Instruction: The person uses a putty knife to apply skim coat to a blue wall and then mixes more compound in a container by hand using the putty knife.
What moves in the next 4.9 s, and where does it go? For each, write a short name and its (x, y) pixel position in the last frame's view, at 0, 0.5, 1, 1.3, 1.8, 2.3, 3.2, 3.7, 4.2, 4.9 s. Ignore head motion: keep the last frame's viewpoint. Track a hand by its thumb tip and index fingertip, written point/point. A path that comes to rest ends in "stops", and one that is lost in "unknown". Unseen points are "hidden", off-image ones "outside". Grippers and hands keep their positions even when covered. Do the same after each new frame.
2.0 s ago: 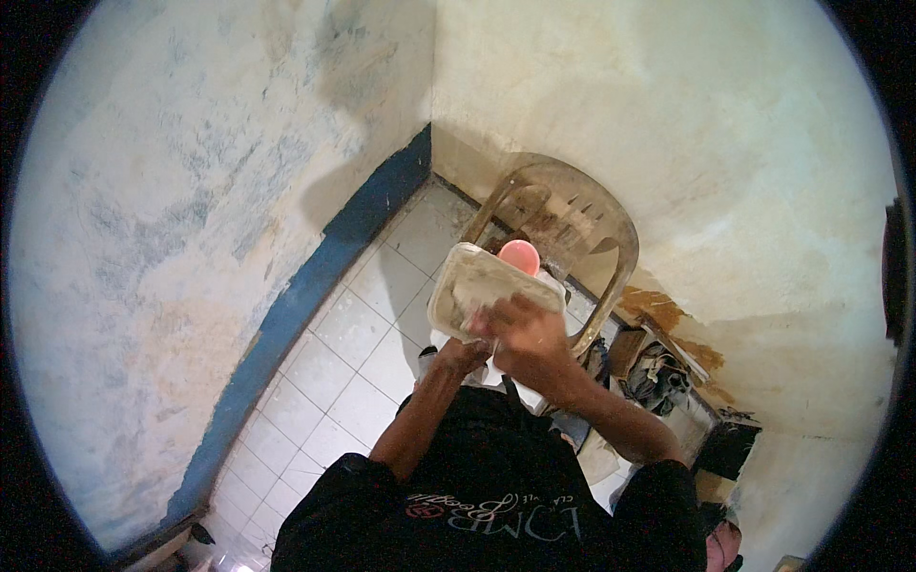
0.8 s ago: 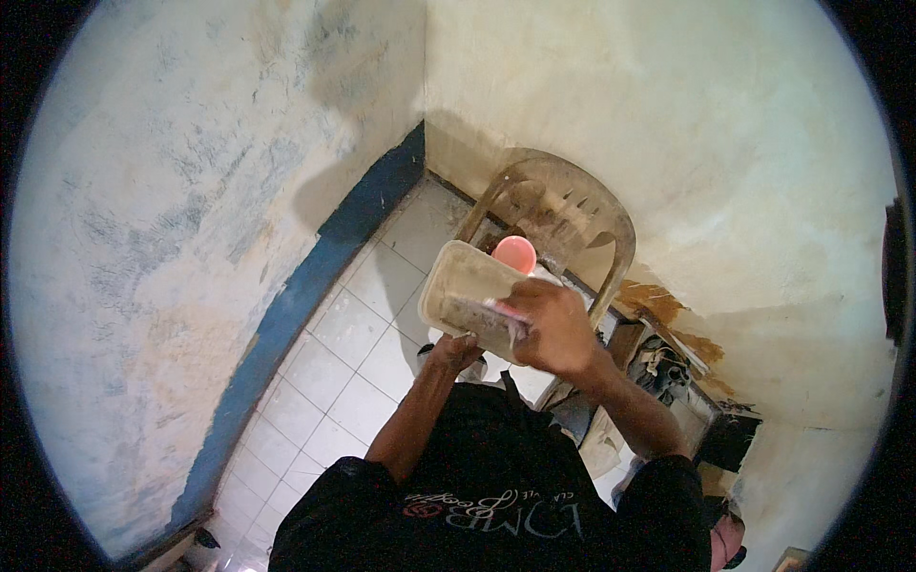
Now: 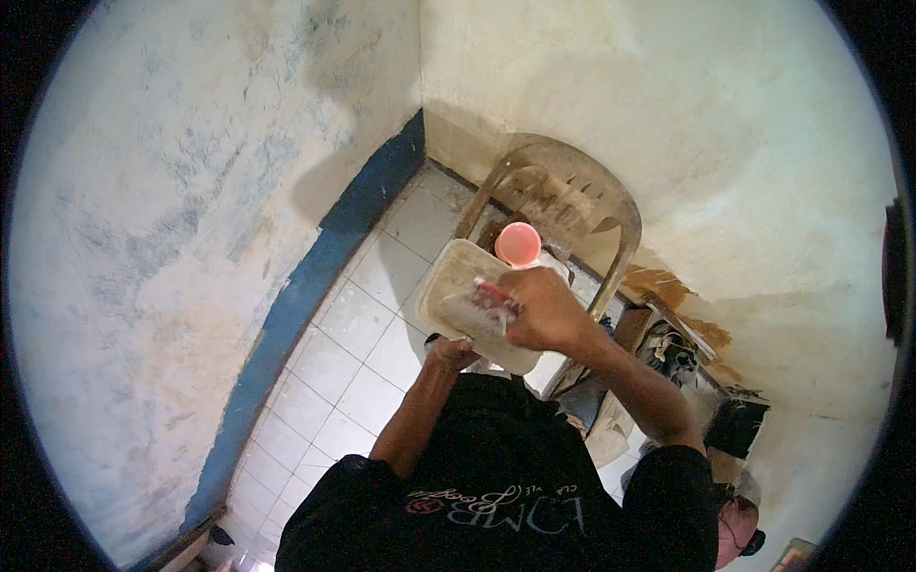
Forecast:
red putty knife: (487, 299) (494, 279) (469, 326) (477, 324) (499, 296) (494, 307) (504, 301) (475, 330) (510, 316) (505, 286)
left hand: (462, 312)/(476, 286) (454, 308)/(466, 287) (469, 341)/(482, 302) (469, 341)/(486, 293) (473, 338)/(487, 288) (471, 333)/(479, 286) (479, 327)/(492, 298) (492, 342)/(501, 303) (470, 339)/(487, 301) (472, 331)/(494, 288)
right hand: (512, 319)/(506, 297) (519, 312)/(506, 282) (504, 337)/(493, 313) (511, 345)/(494, 315) (522, 328)/(507, 295) (513, 338)/(499, 306) (509, 332)/(502, 310) (506, 345)/(490, 321) (523, 342)/(508, 311) (528, 317)/(522, 295)

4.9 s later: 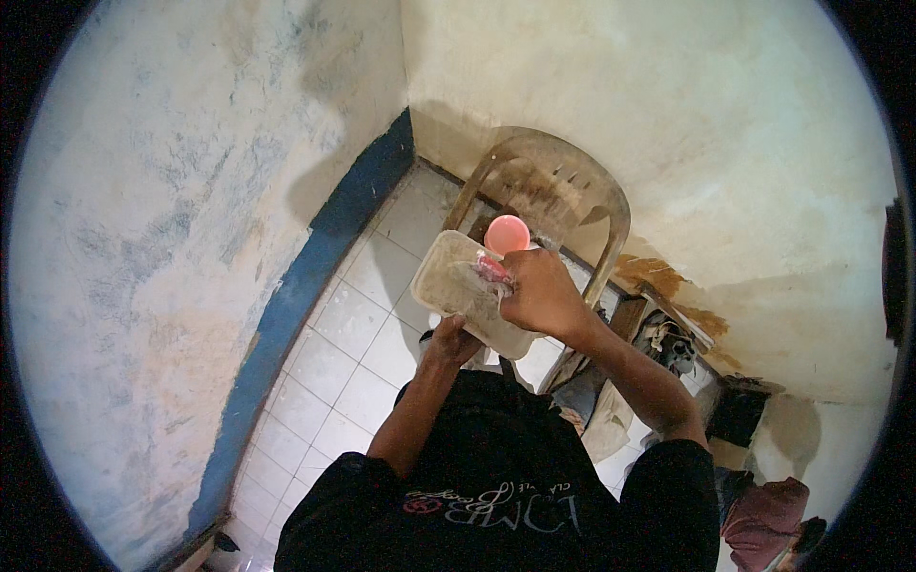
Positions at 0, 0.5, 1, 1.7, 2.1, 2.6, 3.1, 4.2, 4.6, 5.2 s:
rectangular plastic tub of compound: (478, 293) (478, 291) (471, 290) (470, 290) (472, 293) (475, 283) (473, 293) (436, 280) (443, 257) (466, 243)
red putty knife: (488, 273) (476, 240) (481, 261) (480, 272) (485, 265) (475, 305) (497, 250) (453, 252) (460, 229) (475, 213)
pink water dipper: (508, 236) (508, 236) (508, 236) (508, 236) (508, 236) (508, 236) (508, 236) (515, 241) (511, 236) (550, 232)
left hand: (457, 319)/(480, 278) (452, 323)/(481, 286) (452, 325)/(476, 283) (444, 328)/(463, 279) (451, 328)/(475, 289) (464, 330)/(474, 286) (441, 323)/(469, 289) (404, 287)/(417, 278) (425, 265)/(433, 254) (455, 255)/(454, 244)
right hand: (512, 303)/(506, 281) (504, 259)/(486, 241) (498, 284)/(484, 262) (497, 303)/(478, 277) (506, 301)/(483, 267) (498, 326)/(480, 298) (522, 277)/(515, 251) (491, 288)/(491, 290) (503, 267)/(499, 262) (541, 275)/(542, 269)

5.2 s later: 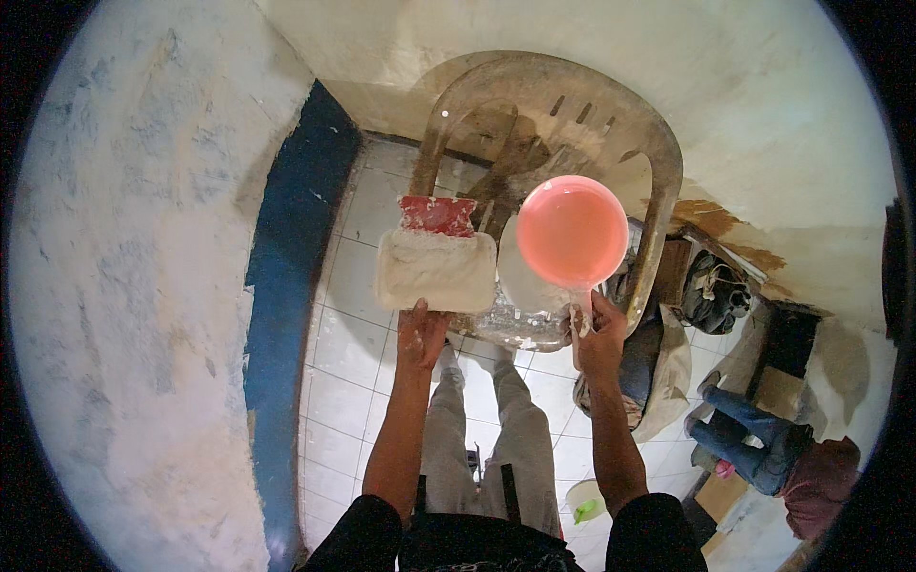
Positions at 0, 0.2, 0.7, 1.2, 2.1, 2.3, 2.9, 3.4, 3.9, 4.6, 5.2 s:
rectangular plastic tub of compound: (437, 272) (454, 263) (462, 251) (461, 249) (460, 254) (455, 258) (381, 319) (345, 355) (369, 364) (467, 450) (519, 441)
red putty knife: (438, 217) (456, 210) (463, 195) (464, 193) (462, 197) (453, 201) (364, 256) (317, 286) (342, 285) (419, 523) outside
pink water dipper: (572, 232) (578, 232) (564, 237) (559, 234) (551, 243) (559, 247) (486, 246) (492, 249) (478, 274) stops
left hand: (423, 303)/(420, 274) (443, 296)/(433, 266) (459, 283)/(438, 253) (457, 280)/(442, 250) (454, 284)/(441, 252) (446, 291)/(436, 259) (368, 363)/(364, 319) (333, 407)/(330, 344) (346, 427)/(342, 351) (427, 508)/(463, 411) (506, 487)/(515, 404)
right hand: (569, 304)/(569, 290) (576, 307)/(576, 292) (568, 317)/(570, 294) (566, 311)/(573, 287) (571, 308)/(572, 287) (573, 308)/(570, 297) (511, 288)/(506, 286) (497, 281)/(496, 292) (514, 295)/(517, 287) (536, 542)/(456, 508) outside

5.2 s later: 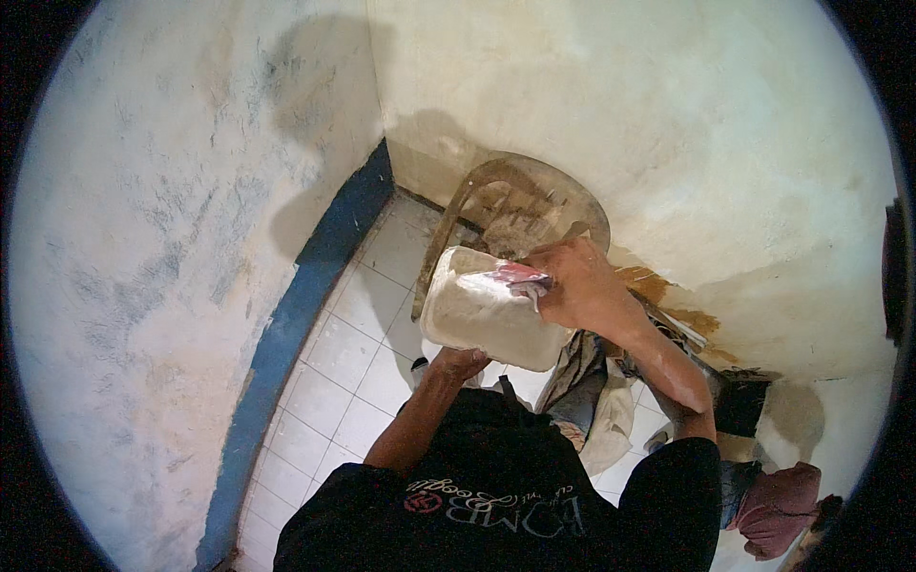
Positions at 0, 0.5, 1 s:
red putty knife: (512, 277) (504, 324) (504, 299)
left hand: (488, 327)/(494, 296) (484, 303)/(490, 281) (492, 319)/(488, 285)
right hand: (546, 302)/(525, 273) (527, 349)/(505, 319) (530, 332)/(509, 298)

